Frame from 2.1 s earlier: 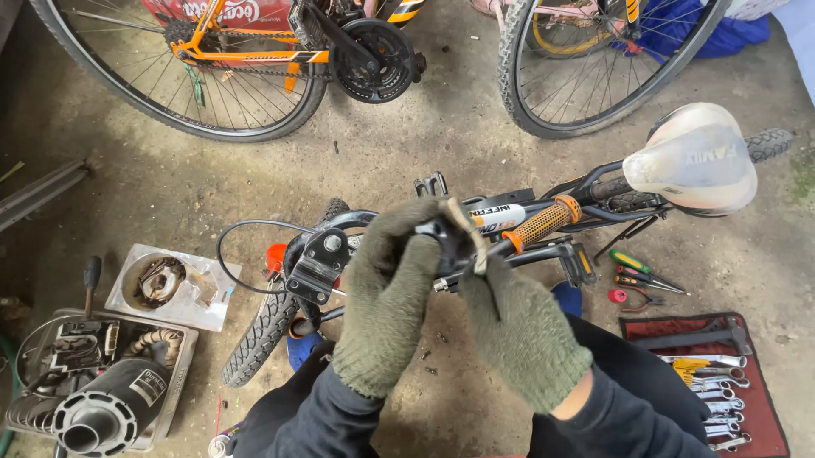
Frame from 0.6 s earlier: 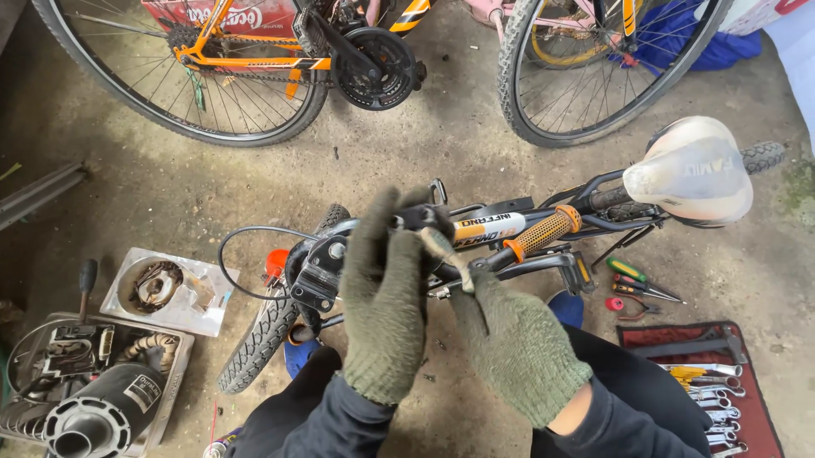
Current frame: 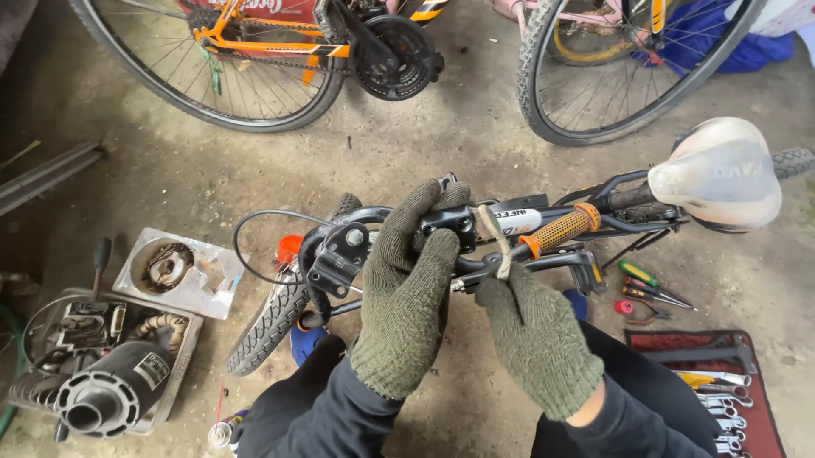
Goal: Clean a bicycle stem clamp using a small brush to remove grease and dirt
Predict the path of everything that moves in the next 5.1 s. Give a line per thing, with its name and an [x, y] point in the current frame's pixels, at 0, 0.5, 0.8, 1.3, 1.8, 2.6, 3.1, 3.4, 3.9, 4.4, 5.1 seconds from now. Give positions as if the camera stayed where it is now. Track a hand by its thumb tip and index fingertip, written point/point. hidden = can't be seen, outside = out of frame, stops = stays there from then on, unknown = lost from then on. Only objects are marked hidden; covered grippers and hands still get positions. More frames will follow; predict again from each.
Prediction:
black metal stem clamp: [451, 230] [493, 250] [500, 252] [477, 261] [484, 248] [461, 233] [446, 224] stops
small beige brush: [499, 240] [480, 261] [490, 266] [492, 256] [498, 237] [482, 251] [484, 256] [485, 260] [489, 258] [474, 270] [483, 252]
left hand: [447, 246]/[436, 188] [471, 242]/[494, 205] [472, 246]/[491, 213] [448, 238]/[470, 201] [469, 260]/[467, 196] [450, 245]/[454, 187] [441, 241]/[435, 180] [440, 238]/[436, 180] [425, 242]/[437, 181] [429, 240]/[435, 184] [437, 239]/[436, 183]
right hand: [488, 301]/[483, 296] [479, 319]/[475, 304] [485, 312]/[480, 301] [483, 314]/[475, 301] [490, 308]/[482, 288] [483, 319]/[473, 299] [483, 322]/[471, 301] [477, 321]/[473, 308] [482, 309]/[479, 289] [469, 345]/[461, 320] [481, 331]/[470, 306]

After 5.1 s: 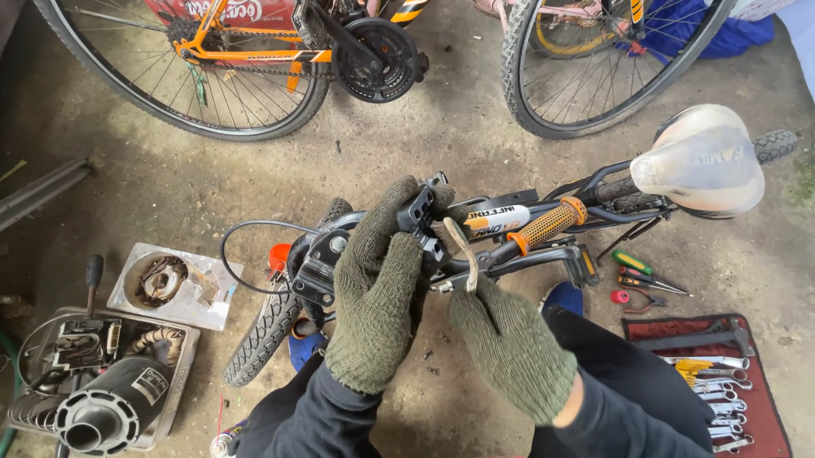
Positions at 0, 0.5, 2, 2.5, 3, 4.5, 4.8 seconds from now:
black metal stem clamp: [422, 226] [425, 227] [443, 237] [441, 231] [439, 239] [440, 244] [446, 248]
left hand: [413, 242]/[410, 185] [419, 249]/[419, 189] [434, 264]/[434, 196] [440, 248]/[437, 190] [431, 258]/[435, 197] [428, 262]/[435, 205] [435, 266]/[434, 205]
right hand: [468, 331]/[456, 307] [469, 317]/[460, 298] [466, 299]/[460, 293] [457, 317]/[450, 313] [462, 326]/[452, 301] [468, 310]/[458, 295] [471, 300]/[468, 282]

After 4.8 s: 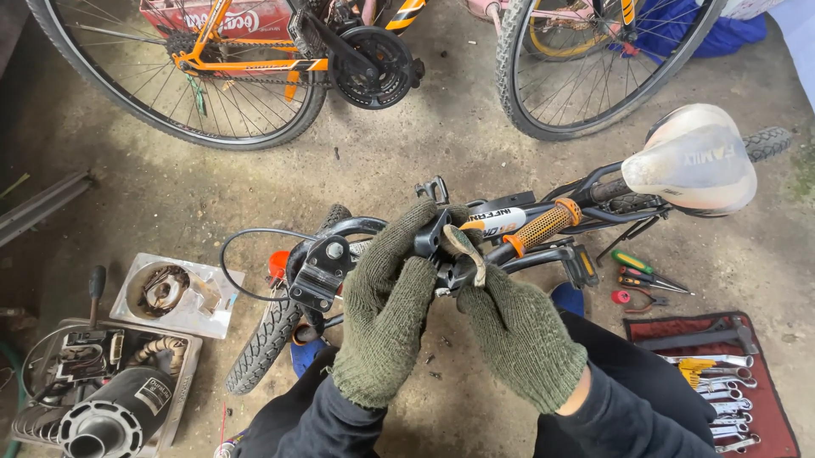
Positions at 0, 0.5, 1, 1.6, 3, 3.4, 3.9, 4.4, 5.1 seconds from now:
black metal stem clamp: [438, 249] [444, 249] [456, 255] [444, 248] [447, 244] [452, 254] [445, 251] [414, 230] [432, 248]
small beige brush: [471, 253] [465, 268] [475, 276] [476, 272] [482, 237] [489, 251] [489, 252] [471, 256] [470, 243]
left hand: [428, 267]/[426, 207] [417, 263]/[435, 209] [440, 269]/[454, 216] [437, 277]/[432, 214] [434, 265]/[432, 198] [442, 266]/[438, 218] [431, 254]/[429, 204] [407, 246]/[393, 210] [456, 273]/[430, 218]
right hand: [467, 301]/[463, 283] [463, 317]/[460, 304] [472, 306]/[469, 288] [469, 319]/[466, 301] [482, 286]/[484, 261] [479, 297]/[480, 270] [483, 301]/[484, 277] [474, 304]/[478, 286] [466, 302]/[463, 276]

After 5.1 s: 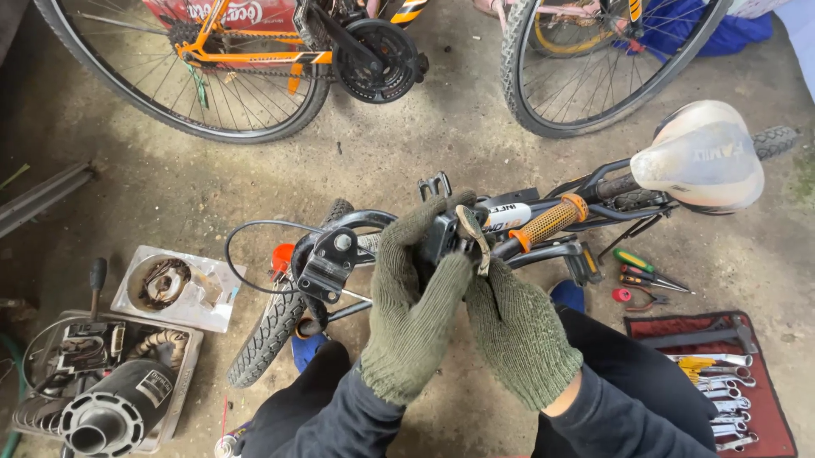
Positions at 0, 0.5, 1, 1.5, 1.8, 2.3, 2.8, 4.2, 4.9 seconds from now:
black metal stem clamp: [443, 239] [452, 235] [438, 220] [470, 245] [455, 238] [453, 235] [426, 229] [442, 232] [451, 239]
small beige brush: [478, 237] [477, 238] [465, 261] [487, 239] [481, 251] [477, 258] [456, 270] [456, 267] [462, 260]
left hand: [467, 265]/[443, 209] [456, 253]/[428, 186] [436, 253]/[409, 183] [472, 273]/[449, 192] [454, 270]/[447, 200] [456, 268]/[449, 198] [424, 263]/[415, 190] [432, 243]/[430, 208] [441, 252]/[445, 211]
right hand: [472, 295]/[470, 270] [473, 302]/[469, 290] [463, 337]/[448, 312] [458, 338]/[448, 313] [463, 325]/[456, 302] [444, 349]/[429, 326] [445, 357]/[433, 336] [444, 348]/[437, 332] [448, 337]/[441, 313]

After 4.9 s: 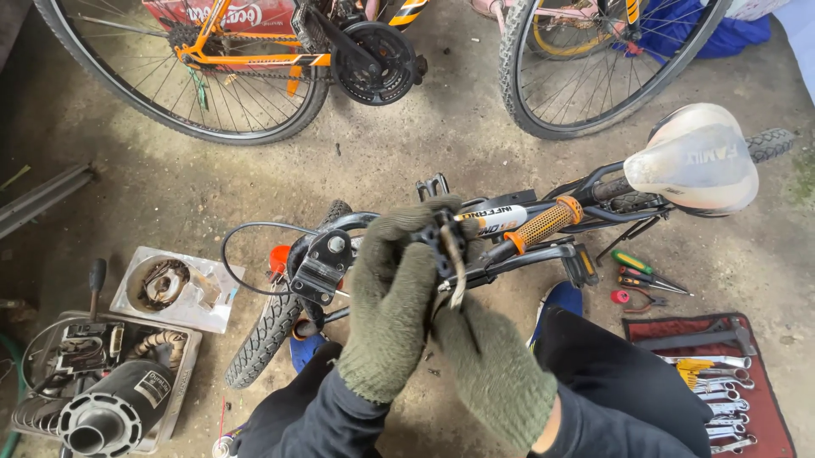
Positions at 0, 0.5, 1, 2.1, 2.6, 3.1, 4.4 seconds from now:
black metal stem clamp: [442, 243] [422, 236] [440, 237] [425, 235] [461, 249] [439, 236] [455, 268]
small beige brush: [456, 263] [443, 274] [460, 251] [450, 270] [473, 234] [457, 275] [468, 261]
left hand: [432, 257]/[436, 215] [409, 251]/[407, 213] [441, 256]/[444, 205] [429, 273]/[407, 197] [476, 283]/[442, 198] [447, 272]/[422, 188] [437, 282]/[470, 221]
right hand: [442, 341]/[435, 316] [436, 355]/[432, 345] [449, 322]/[439, 294] [436, 343]/[429, 325] [440, 331]/[429, 309] [432, 333]/[423, 345] [447, 326]/[436, 322]

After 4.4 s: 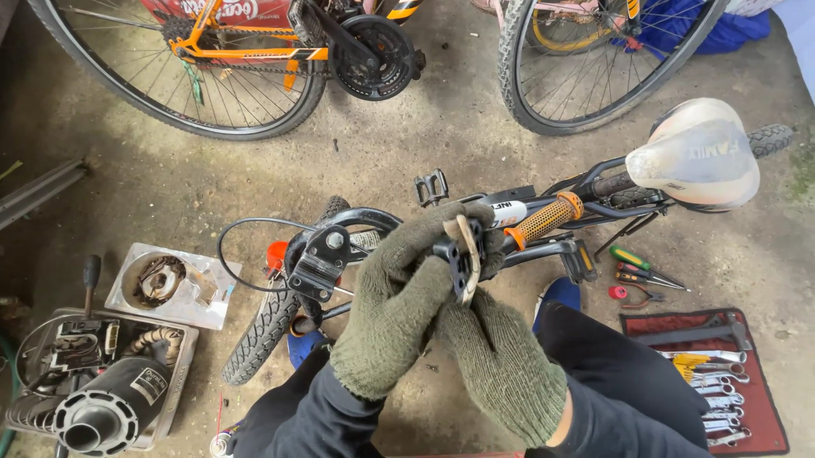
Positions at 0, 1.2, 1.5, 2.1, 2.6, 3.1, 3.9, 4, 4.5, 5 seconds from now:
black metal stem clamp: [460, 261] [448, 224] [449, 234] [419, 221] [448, 236] [413, 220] [434, 243] [441, 242] [406, 233] [410, 236]
small beige brush: [471, 254] [462, 262] [472, 249] [445, 259] [471, 230] [447, 259] [471, 239] [475, 239] [445, 265] [430, 294]
left hand: [442, 275]/[476, 213] [447, 247]/[450, 199] [449, 255]/[455, 202] [416, 243]/[418, 190] [456, 262]/[435, 197] [413, 250]/[388, 185] [414, 262]/[411, 196] [426, 257]/[424, 195] [376, 242]/[398, 193] [376, 241]/[402, 199]
right hand: [450, 320]/[439, 316] [435, 342]/[428, 317] [435, 333]/[433, 320] [439, 327]/[428, 312] [463, 297]/[455, 270] [442, 317]/[442, 293] [456, 289]/[461, 267] [456, 293]/[455, 269] [440, 319]/[452, 308] [428, 358]/[426, 349]

